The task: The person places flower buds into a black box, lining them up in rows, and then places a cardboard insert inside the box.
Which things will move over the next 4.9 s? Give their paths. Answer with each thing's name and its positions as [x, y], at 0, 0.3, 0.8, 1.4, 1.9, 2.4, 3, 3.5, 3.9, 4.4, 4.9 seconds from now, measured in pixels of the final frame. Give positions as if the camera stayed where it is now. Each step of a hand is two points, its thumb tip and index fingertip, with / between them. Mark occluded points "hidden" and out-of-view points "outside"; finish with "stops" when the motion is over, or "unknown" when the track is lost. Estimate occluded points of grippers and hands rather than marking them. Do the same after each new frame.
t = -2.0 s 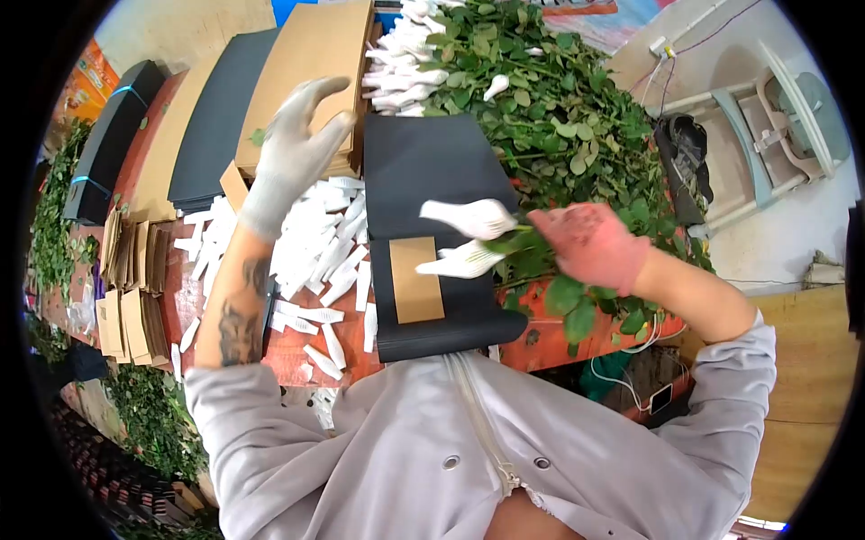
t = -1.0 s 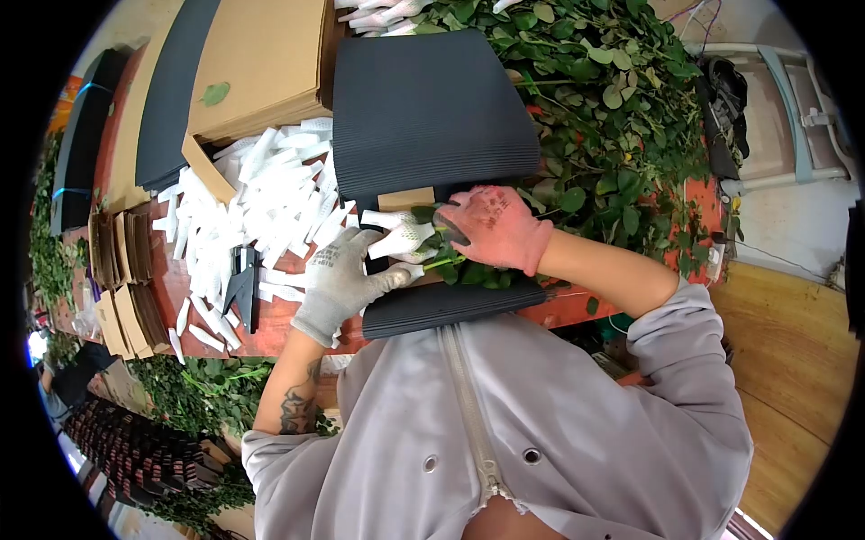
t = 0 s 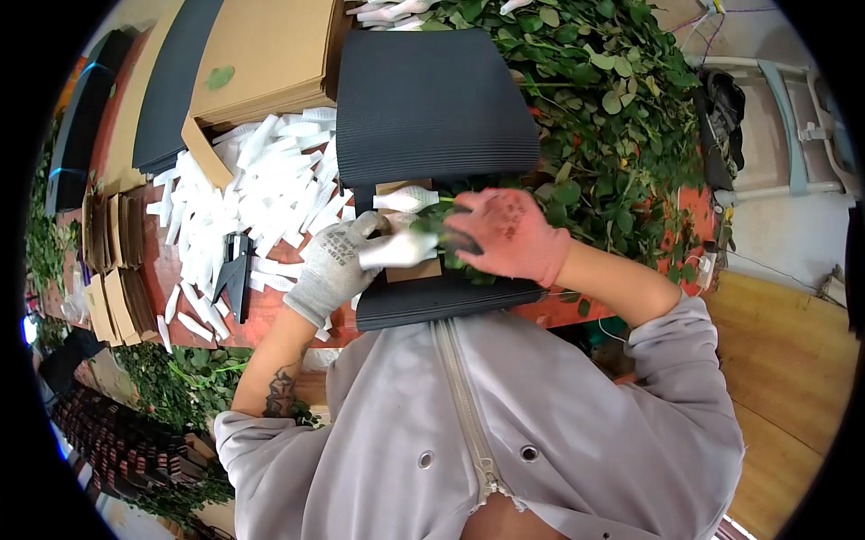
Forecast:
bunch of pink roses: [453, 236] [454, 231] [444, 242] [443, 228] [440, 231] [439, 230] [440, 229] [437, 241] [435, 238] [435, 240] [435, 247]
white net bud sleeve: [407, 245] [407, 245] [409, 245] [398, 241] [398, 241] [398, 241] [392, 247] [345, 247] hidden hidden hidden
left hand: [388, 259]/[394, 239] [401, 251]/[398, 230] [389, 268]/[392, 240] [391, 267]/[390, 229] [372, 282]/[362, 272] [380, 284]/[396, 270] [390, 280]/[400, 267] [323, 256]/[319, 250] [393, 277]/[402, 260] [380, 241]/[388, 222] [309, 231]/[323, 208]
right hand: [460, 257]/[454, 231] [466, 231]/[457, 198] [450, 238]/[440, 228] [436, 267]/[438, 257] [441, 264]/[444, 257] [441, 269]/[444, 258] [437, 250]/[436, 241] [441, 245]/[437, 235] [442, 250]/[433, 231] [443, 229]/[428, 215] [445, 229]/[424, 213]

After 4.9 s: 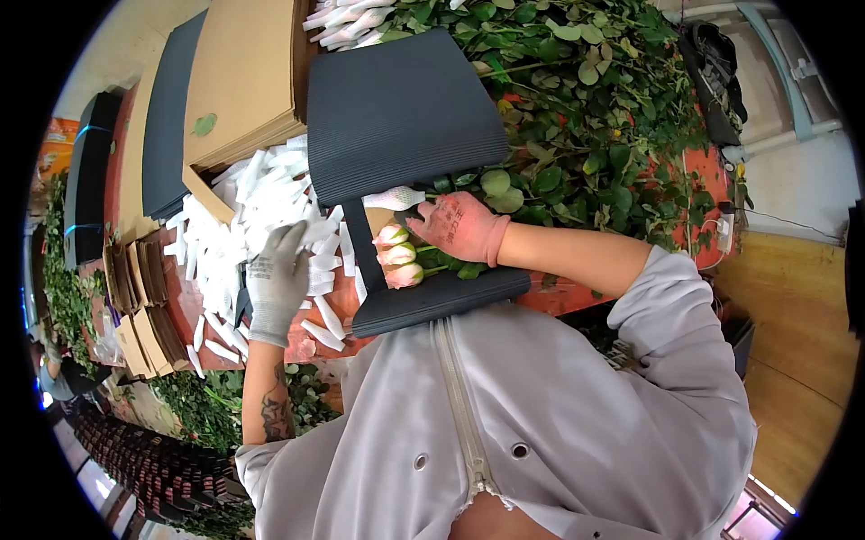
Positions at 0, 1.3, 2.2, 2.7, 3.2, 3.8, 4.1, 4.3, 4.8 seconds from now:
bunch of pink roses: [432, 248] [437, 248] [456, 239] stops
single pink rose: hidden hidden hidden hidden [529, 44] hidden hidden [561, 16] [656, 5]
white net bud sleeve: hidden hidden hidden hidden [457, 38] [464, 31] [469, 25] [475, 20] [134, 221]
left hand: [304, 251]/[314, 229] [300, 239]/[300, 220] [387, 247]/[397, 220] [390, 244]/[390, 211] [429, 16]/outside [205, 124]/[231, 67] [210, 126]/[215, 66] [504, 311]/outside [100, 296]/[106, 254]
right hand: [434, 230]/[412, 217] [423, 209]/[409, 196] outside outside [558, 61]/[551, 3] unknown

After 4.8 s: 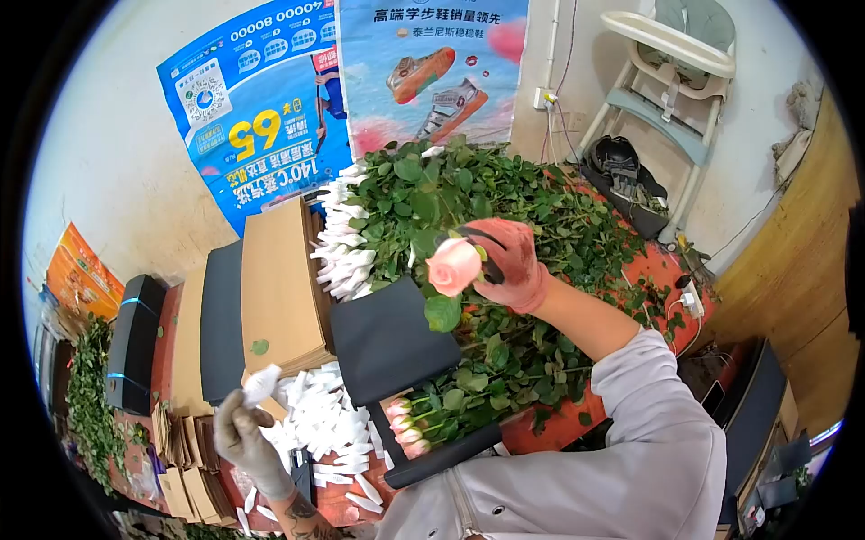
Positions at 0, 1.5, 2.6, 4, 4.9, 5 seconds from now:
bunch of pink roses: [449, 412] [440, 417] [438, 423] [432, 426] stops
single pink rose: [454, 263] [414, 392] [410, 396] stops
left hand: [234, 412]/[237, 396] [417, 436]/[405, 410] [418, 439]/[406, 415] [412, 442]/[401, 423] [408, 431]/[403, 417] [408, 430]/[403, 417]
right hand: [465, 266]/[458, 240] [449, 371]/[438, 369] [432, 399]/[416, 395] [423, 406]/[419, 401] [418, 399]/[413, 393] [414, 398]/[409, 392]

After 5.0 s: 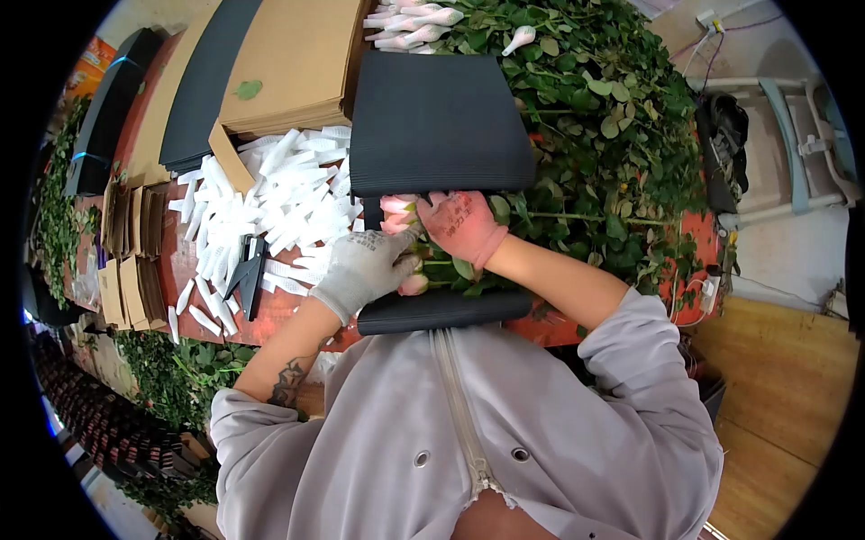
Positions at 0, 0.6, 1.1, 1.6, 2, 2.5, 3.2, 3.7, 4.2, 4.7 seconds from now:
bunch of pink roses: [439, 256] [437, 261] [433, 259] [434, 253] [431, 251] [421, 251] hidden hidden hidden hidden
black corrugated wrapping sheet: [442, 175] [442, 175] [442, 175] [442, 175] [442, 175] [442, 175] [453, 299] [455, 218] [460, 209] [472, 227]
small brown cardboard insert: [231, 157] [231, 157] [231, 157] [231, 157] [231, 157] [231, 157] [231, 157] [231, 157] [226, 145] [380, 245]
left hand: [411, 257]/[408, 235] [395, 234]/[398, 223] [402, 236]/[396, 226] [402, 261]/[395, 253] [398, 267]/[392, 256] [365, 262]/[366, 249] [366, 330]/[374, 281] [253, 274]/[248, 254] [239, 157]/[199, 160] [323, 243]/[357, 245]
right hand: [433, 215]/[429, 204] [441, 243]/[440, 237] [434, 255]/[432, 245] [437, 277]/[442, 260] [416, 282]/[431, 267] [446, 247]/[445, 222] [534, 273]/[486, 261] [414, 289]/[393, 260] [416, 290]/[395, 256] [406, 290]/[389, 251]

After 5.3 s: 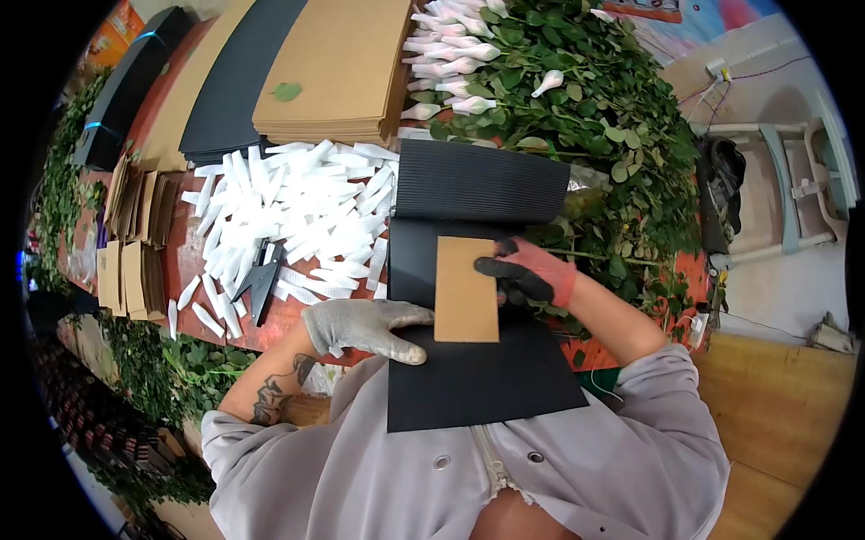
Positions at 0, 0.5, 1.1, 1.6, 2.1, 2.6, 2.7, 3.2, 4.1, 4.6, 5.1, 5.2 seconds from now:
black corrugated wrapping sheet: [487, 270] [469, 252] [463, 242] [468, 241] stops
small brown cardboard insert: [466, 289] [445, 265] stops
bunch of roses in white net sleeves: hidden hidden hidden hidden hidden hidden hidden [614, 3] [572, 21] [679, 37] [819, 169] [810, 154]
left hand: [423, 357]/[439, 323] [429, 334]/[428, 328] [448, 338]/[444, 325] [448, 350]/[448, 316] [514, 240]/[511, 205] [509, 98]/[494, 90] [504, 108]/[490, 97] [500, 115]/[491, 102] [501, 93]/[501, 86] [586, 22]/[581, 7] [502, 63]/[502, 48] [513, 64]/[506, 54]
right hand: [481, 256]/[466, 255] [468, 259]/[481, 254] [461, 263]/[477, 267] [486, 247]/[489, 227] [518, 111]/[516, 104] [576, 81]/[573, 67] [571, 74]/[567, 66] [616, 5]/outside [576, 31]/[580, 19] [682, 40]/[686, 35] [822, 186]/[822, 184] [812, 156]/[815, 155]

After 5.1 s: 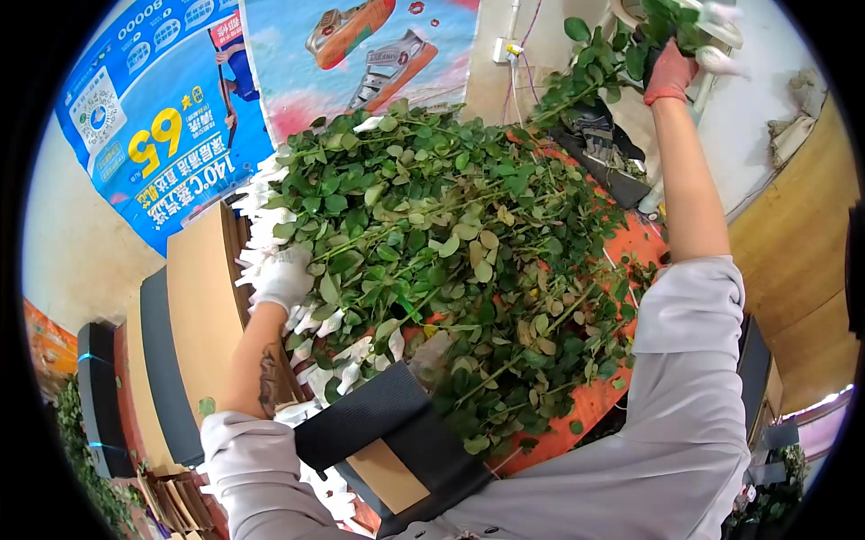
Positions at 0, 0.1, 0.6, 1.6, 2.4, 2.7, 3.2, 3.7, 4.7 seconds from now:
bunch of roses in white net sleeves: [649, 40] [627, 42] [316, 281] [371, 171] [324, 187] [301, 288] [295, 221] [305, 208] [694, 50]
left hand: [313, 280]/[306, 261] [315, 282]/[308, 272] [296, 268]/[305, 271] [282, 265]/[285, 252] [268, 273]/[274, 263] [249, 247]/[267, 264] [265, 302]/[260, 271] [344, 250]/[332, 242] [287, 248]/[281, 240]
right hand: [665, 54]/[664, 51] [630, 41]/[632, 36] [329, 278]/[309, 227] [386, 175]/[366, 138] [337, 187]/[322, 167] [309, 290]/[289, 259] [301, 221]/[298, 193] [311, 210]/[307, 179] [768, 61]/[771, 60]

